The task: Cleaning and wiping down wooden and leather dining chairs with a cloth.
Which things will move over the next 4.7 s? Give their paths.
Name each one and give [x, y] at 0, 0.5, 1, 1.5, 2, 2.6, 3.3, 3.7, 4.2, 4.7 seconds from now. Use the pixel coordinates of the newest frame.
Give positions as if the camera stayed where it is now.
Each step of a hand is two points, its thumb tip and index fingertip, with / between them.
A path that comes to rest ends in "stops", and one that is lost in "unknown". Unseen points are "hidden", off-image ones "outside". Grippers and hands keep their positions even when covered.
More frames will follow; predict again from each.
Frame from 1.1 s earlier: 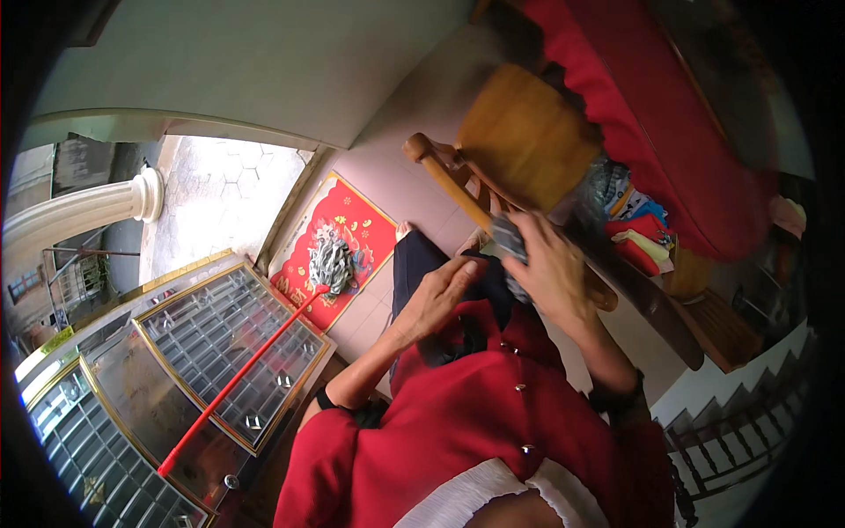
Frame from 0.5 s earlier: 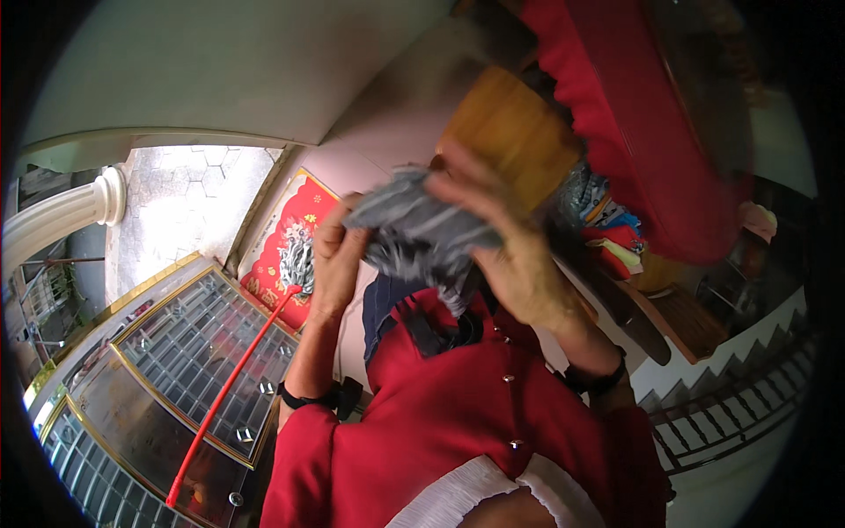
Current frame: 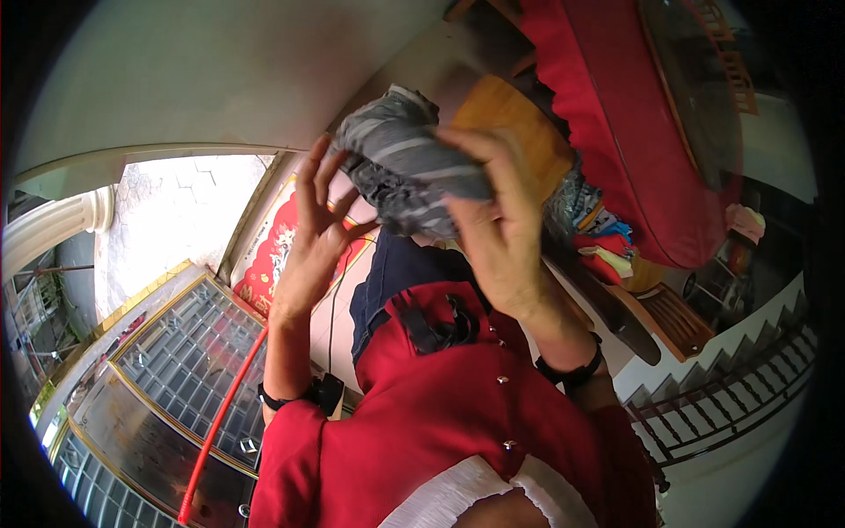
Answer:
gray striped cloth: [407, 166] [361, 168] [431, 187] [432, 173] [432, 170] [411, 173] [426, 261] [429, 252] [382, 283] [354, 343]
wooden slat-back dining chair: [508, 165] [508, 165] [508, 165] [508, 165] [508, 165] [508, 165] [556, 285] [542, 255] [503, 278] [463, 311]
left hand: [357, 207]/[323, 142] [360, 185]/[357, 159] [435, 181]/[438, 183] [440, 176]/[439, 177] [435, 176]/[433, 177] [403, 171]/[405, 170] [426, 220]/[449, 227] [437, 209]/[458, 215] [385, 245]/[402, 244] [345, 309]/[361, 299]
right hand: [439, 197]/[432, 144] [475, 278]/[484, 235] [471, 276]/[480, 245] [471, 291]/[476, 251] [465, 301]/[470, 251] [460, 268]/[470, 236] [524, 304]/[554, 284] [517, 291]/[531, 273] [457, 313]/[469, 305] [434, 363]/[440, 349]

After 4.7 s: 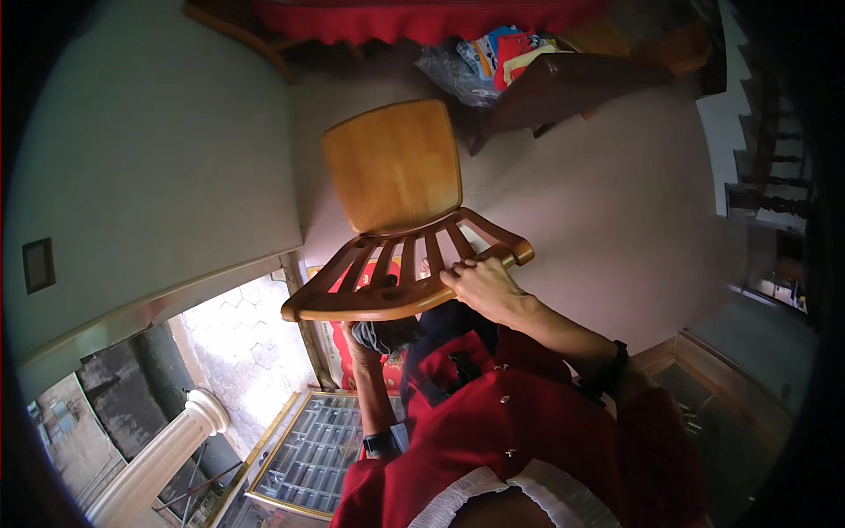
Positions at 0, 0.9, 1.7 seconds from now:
gray striped cloth: [387, 334] [441, 368] [471, 211]
wooden slat-back dining chair: [401, 218] [422, 229] [412, 239]
left hand: [350, 310]/[363, 294] [404, 390]/[388, 359] [435, 326]/[404, 336]
right hand: [462, 293]/[452, 274] [512, 328]/[459, 299] [491, 191]/[445, 190]

